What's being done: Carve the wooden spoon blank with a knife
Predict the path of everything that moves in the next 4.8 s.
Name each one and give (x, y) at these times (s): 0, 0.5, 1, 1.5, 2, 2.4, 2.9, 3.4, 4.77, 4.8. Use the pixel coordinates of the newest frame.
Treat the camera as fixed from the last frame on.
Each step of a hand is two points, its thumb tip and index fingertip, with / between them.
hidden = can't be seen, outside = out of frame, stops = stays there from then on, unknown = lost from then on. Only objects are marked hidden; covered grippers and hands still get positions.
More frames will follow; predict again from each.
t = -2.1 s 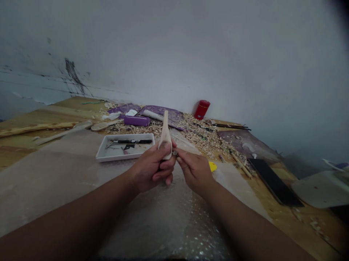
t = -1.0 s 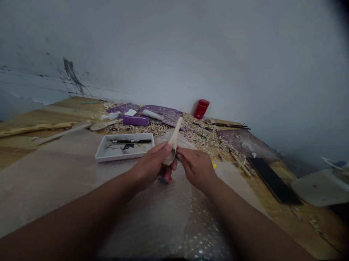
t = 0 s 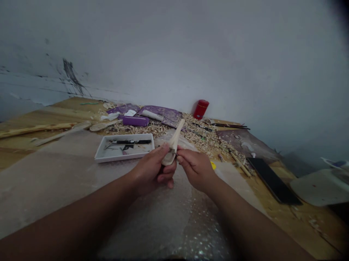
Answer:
small metal carving tool: (175, 152) (175, 154) (186, 145) (180, 150) (177, 152) (174, 153) stops
left hand: (169, 145)/(181, 156) (167, 142)/(182, 148) (176, 153)/(177, 155) (174, 155)/(175, 157) (173, 156)/(175, 153) (173, 156)/(179, 152) (172, 148)/(178, 152) (171, 152)/(174, 156) (171, 152)/(177, 147) (171, 152)/(177, 147)
right hand: (179, 159)/(172, 160) (180, 161)/(172, 157) (190, 150)/(185, 147) (186, 154)/(180, 151) (182, 156)/(175, 152) (179, 157)/(175, 157) (177, 160)/(172, 158) (179, 159)/(173, 156) (177, 161)/(174, 162) (178, 160)/(175, 162)

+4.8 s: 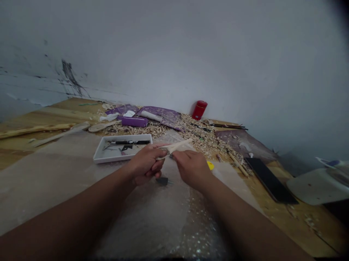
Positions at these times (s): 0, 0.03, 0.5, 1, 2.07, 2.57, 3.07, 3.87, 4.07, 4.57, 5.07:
small pale wooden spoon blank: (173, 147) (174, 147) (172, 148) (171, 144) (169, 139) (167, 138) (164, 135) (172, 142) (174, 144) stops
small metal carving tool: (171, 155) (172, 155) (170, 156) (170, 154) hidden hidden (193, 131) (173, 152) (181, 143) (172, 153) (170, 156)
left hand: (169, 152)/(175, 147) (169, 152)/(175, 147) (167, 153)/(173, 148) (170, 150)/(175, 146) (167, 153)/(175, 142) (165, 152)/(173, 141) (164, 148)/(171, 138) (170, 153)/(176, 149) (171, 155)/(176, 153) stops

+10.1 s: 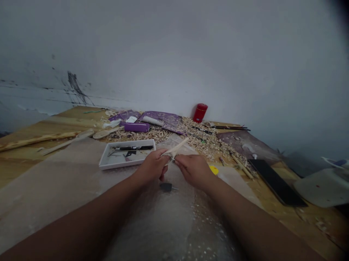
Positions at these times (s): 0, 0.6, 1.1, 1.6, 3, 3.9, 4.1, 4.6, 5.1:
small pale wooden spoon blank: (175, 149) (174, 149) (174, 151) (173, 157) (170, 163) stops
small metal carving tool: (173, 160) (174, 158) (175, 159) (185, 148) (176, 155) (175, 155) (174, 155) (178, 153) (174, 155)
left hand: (171, 157)/(174, 160) (172, 157)/(175, 160) (171, 158)/(173, 162) (170, 157)/(174, 154) (177, 161)/(174, 167) (175, 160)/(173, 168) stops
right hand: (177, 163)/(177, 165) (177, 163)/(177, 165) (180, 163)/(178, 165) (187, 152)/(184, 153) (181, 160)/(179, 163) stops

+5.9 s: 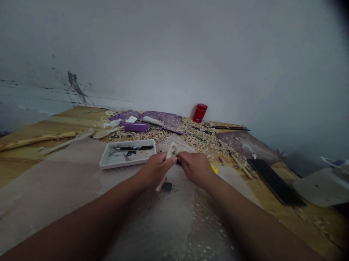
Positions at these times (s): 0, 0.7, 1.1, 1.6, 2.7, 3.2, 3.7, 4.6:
right hand: (181, 160)/(180, 163) (179, 162)/(180, 165) (175, 162)/(176, 167) (178, 162)/(180, 166) (181, 163)/(182, 165) (182, 163)/(183, 165) (181, 162)/(181, 165) (187, 158)/(186, 159)

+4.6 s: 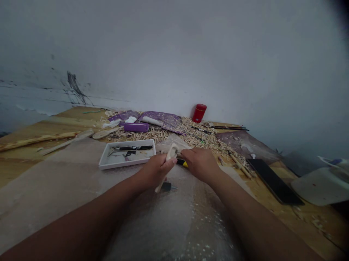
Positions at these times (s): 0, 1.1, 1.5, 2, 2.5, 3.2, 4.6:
small pale wooden spoon blank: (168, 164) (167, 164) (166, 166) (166, 165) (166, 170) (169, 153) (157, 151)
small metal carving tool: (178, 153) (177, 153) (175, 157) (186, 146) (179, 150) (184, 146) (174, 155)
left hand: (175, 160)/(171, 168) (174, 156)/(170, 170) (171, 155)/(169, 174) (172, 155)/(168, 173) (176, 174)/(177, 173) (174, 158)/(178, 149) (165, 149)/(163, 152)
right hand: (186, 158)/(185, 159) (183, 158)/(182, 161) (182, 161)/(181, 164) (187, 151)/(186, 155) (183, 153)/(177, 153) (186, 148)/(182, 147) (179, 161)/(178, 165)

